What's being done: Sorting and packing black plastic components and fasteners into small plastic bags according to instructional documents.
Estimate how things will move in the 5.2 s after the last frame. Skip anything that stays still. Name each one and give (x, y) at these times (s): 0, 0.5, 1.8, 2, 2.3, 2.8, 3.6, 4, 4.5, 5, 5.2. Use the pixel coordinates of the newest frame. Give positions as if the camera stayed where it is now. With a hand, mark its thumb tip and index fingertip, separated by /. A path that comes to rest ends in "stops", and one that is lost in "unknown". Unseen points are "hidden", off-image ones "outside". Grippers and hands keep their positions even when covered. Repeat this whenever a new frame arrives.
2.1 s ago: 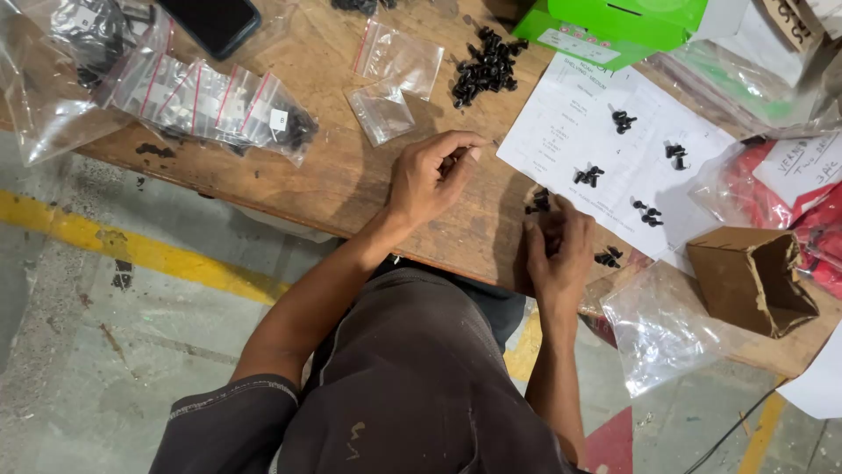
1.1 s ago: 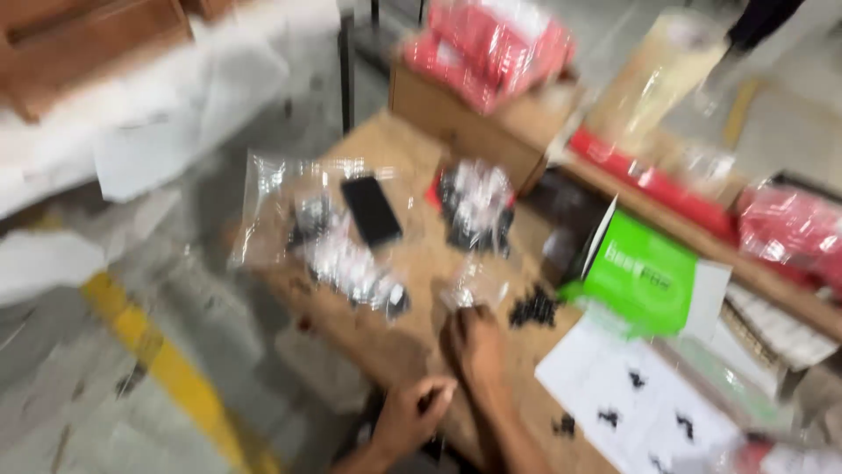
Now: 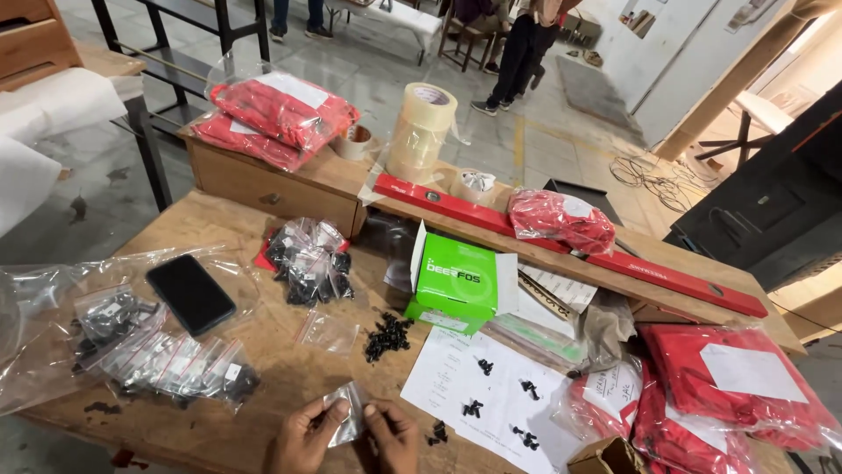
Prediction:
small clear zip bag: (343, 413) (344, 415) (363, 419) (363, 411) (366, 411) (369, 422) (366, 427) (361, 425) (364, 451) (357, 448) (356, 450)
left hand: (342, 406)/(352, 401) (321, 398)/(321, 392) (358, 424)/(359, 410) (355, 424)/(360, 413) (358, 431)/(362, 417) (369, 440)/(366, 420) (357, 436)/(353, 416) (354, 443)/(356, 409) (367, 464)/(372, 424) (370, 446)/(365, 420) (369, 446)/(364, 419)
right hand: (365, 412)/(357, 410) (363, 425)/(359, 427) (364, 440)/(365, 426) (368, 439)/(366, 431) (369, 443)/(369, 430) (363, 447)/(369, 448) (385, 430)/(387, 432) (382, 431)/(385, 419) (376, 443)/(377, 436) (436, 457)/(432, 443) (455, 451)/(454, 446)

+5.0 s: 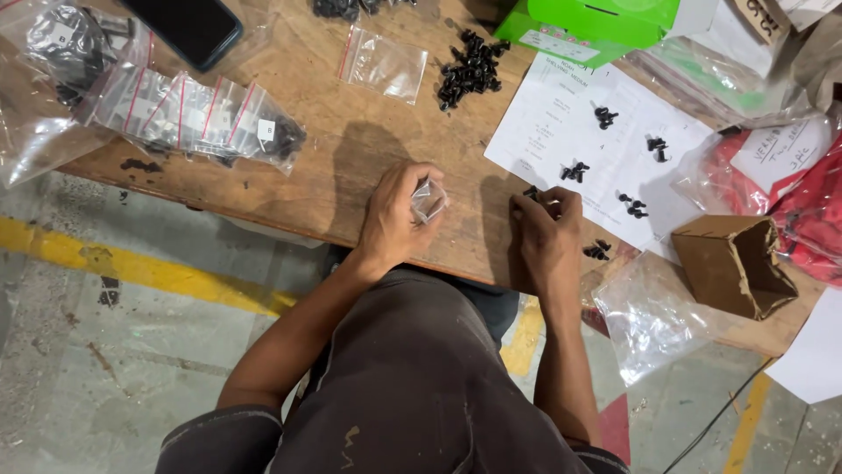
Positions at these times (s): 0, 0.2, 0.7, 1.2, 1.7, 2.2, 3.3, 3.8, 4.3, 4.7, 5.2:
small clear zip bag: (428, 200) (427, 203) (427, 202) (428, 201) (429, 205) (434, 205) (483, 211) (486, 211) (487, 213) (488, 214) (484, 207)
small bunch of black screws: (541, 201) (536, 201) (533, 199) (532, 194) (556, 236) hidden (522, 202) (512, 194) (493, 205) (483, 209) hidden
left hand: (443, 201)/(437, 175) (442, 202)/(435, 174) (443, 201)/(437, 175) (445, 200)/(439, 174) (443, 204)/(438, 177) (445, 207)/(441, 177) (485, 220)/(479, 186) (490, 220)/(489, 182) (496, 204)/(492, 186) (495, 209)/(492, 196) (514, 213)/(501, 183)
right hand: (519, 214)/(518, 199) (546, 212)/(545, 207) (532, 212)/(543, 201) (553, 214)/(545, 215) (575, 217)/(569, 226) (539, 201)/(541, 188) (575, 183)/(538, 167) (555, 175)/(524, 173) (538, 180)/(514, 175) (536, 181)/(512, 168) (613, 206)/(620, 193)

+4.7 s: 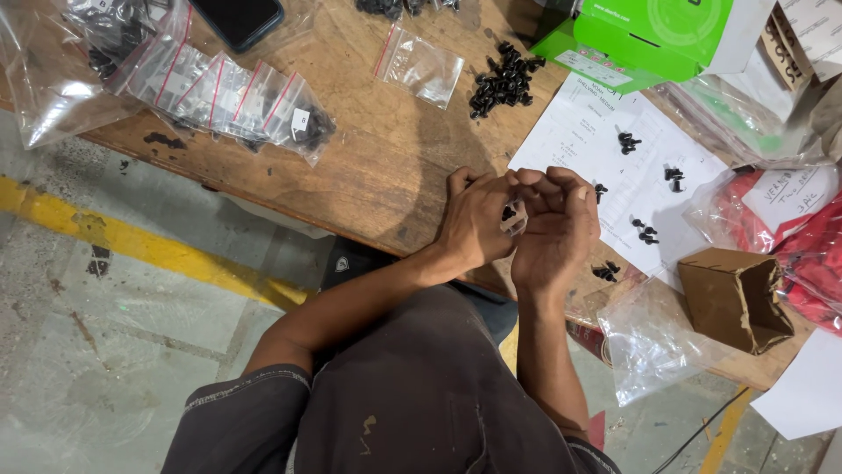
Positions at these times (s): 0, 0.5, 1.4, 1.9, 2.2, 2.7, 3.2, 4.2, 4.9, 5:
small clear zip bag: (513, 217) (513, 210) (508, 207) (508, 207) (510, 204) (510, 205) (511, 208) (526, 207) (539, 210) (538, 209)
small bunch of black screws: (600, 191) (600, 191) (600, 191) (600, 191) (600, 191) (596, 176) (626, 205) (617, 205) (605, 202) (600, 206)
left hand: (520, 213)/(519, 200) (542, 219)/(534, 189) (533, 212)/(528, 169) (533, 211)/(528, 171) (535, 210)/(531, 169) (535, 212)/(531, 172) (535, 215)/(531, 175) (543, 209)/(544, 182) (552, 207)/(551, 186) (553, 205)/(550, 184)
right hand: (580, 191)/(554, 175) (645, 220)/(653, 207) (641, 225)/(641, 200) (624, 186)/(619, 181) (630, 194)/(623, 188) (599, 177)/(602, 171) (639, 199)/(630, 190) (640, 195)/(615, 190) (614, 195)/(615, 178) (610, 194)/(611, 180)

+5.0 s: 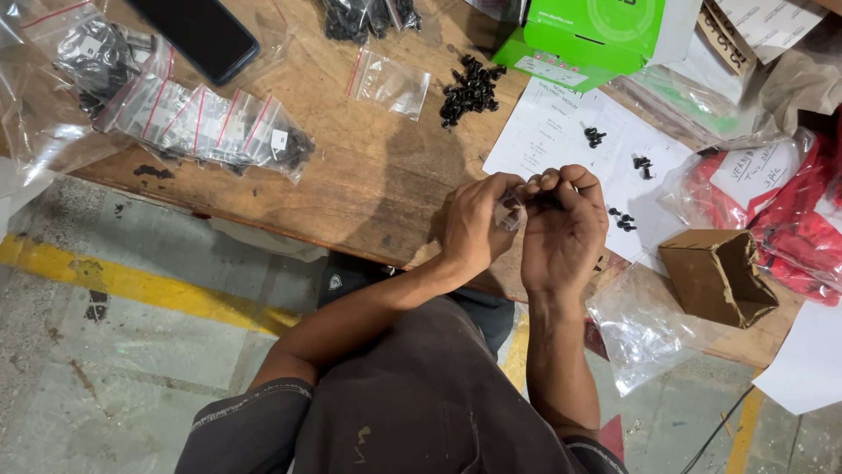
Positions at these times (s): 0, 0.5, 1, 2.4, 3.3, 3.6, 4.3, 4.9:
small bunch of black screws: (546, 199) (510, 203) hidden hidden hidden hidden hidden hidden
small bunch of black screws: (593, 136) (593, 136) (593, 136) (623, 164) (622, 166) (606, 175) (557, 205) (527, 210)
left hand: (523, 207)/(518, 187) (522, 206)/(514, 190) (519, 218)/(518, 191) (513, 221)/(510, 189) (514, 221)/(511, 189) (516, 221)/(513, 191) (512, 230)/(515, 195) (522, 216)/(511, 198)
right hand: (569, 190)/(567, 177) (553, 184)/(552, 177) (613, 161)/(619, 135) (649, 157)/(634, 147) (652, 162)/(628, 148) (589, 140)/(601, 129) (608, 188)/(581, 185) (580, 194)/(550, 195)

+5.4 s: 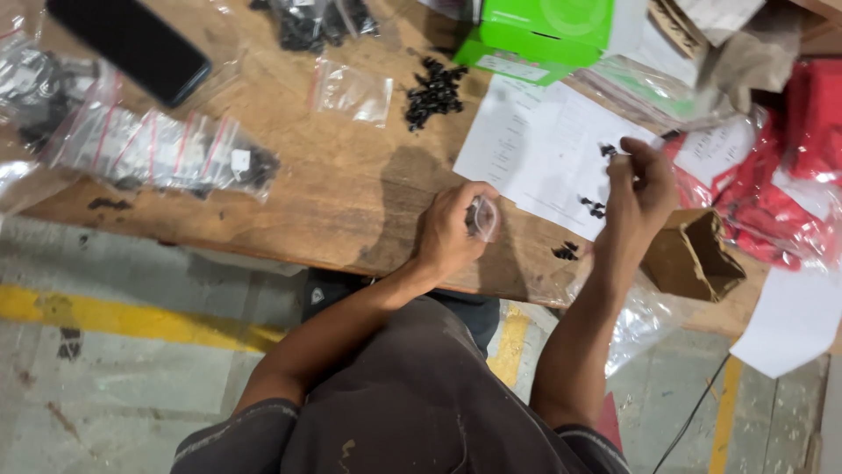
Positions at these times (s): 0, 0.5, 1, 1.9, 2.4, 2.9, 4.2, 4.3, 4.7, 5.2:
small bunch of black screws: (608, 151) (608, 151) (618, 152) (617, 158) (645, 179) (643, 166) (523, 210) (513, 213) hidden hidden
right hand: (619, 158)/(622, 144) (629, 169)/(628, 162) (627, 162)/(634, 145) (623, 155)/(625, 148) (657, 161)/(646, 158) (645, 151)/(631, 154) (555, 196)/(532, 198) (554, 198)/(531, 195) (550, 203)/(528, 188) (623, 233)/(632, 220)

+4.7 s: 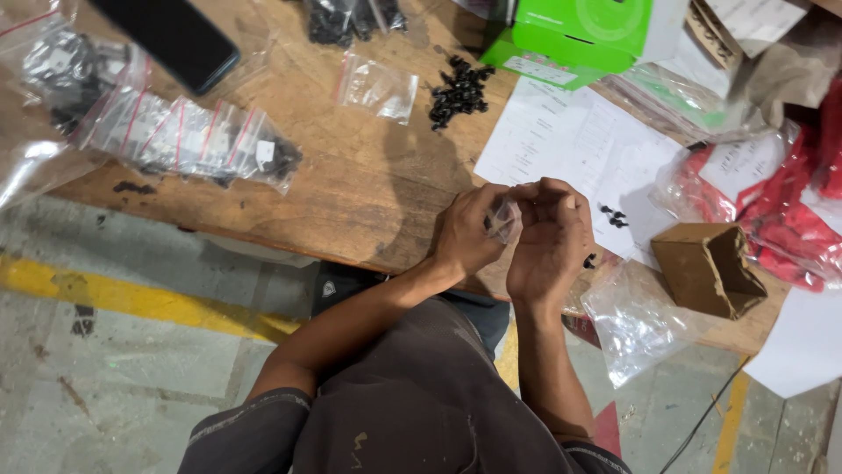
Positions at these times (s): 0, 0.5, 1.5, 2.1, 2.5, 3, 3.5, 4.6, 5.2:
small bunch of black screws: (613, 216) (613, 216) (618, 208) (618, 206) (633, 237) (621, 212) (615, 198) (546, 210) hidden
right hand: (569, 201)/(547, 184) (640, 233)/(651, 220) (626, 213)/(630, 212) (647, 217)/(646, 207) (657, 217)/(646, 210) (613, 211)/(616, 199) (661, 203)/(635, 174) (605, 198)/(557, 180) (597, 201)/(563, 177)

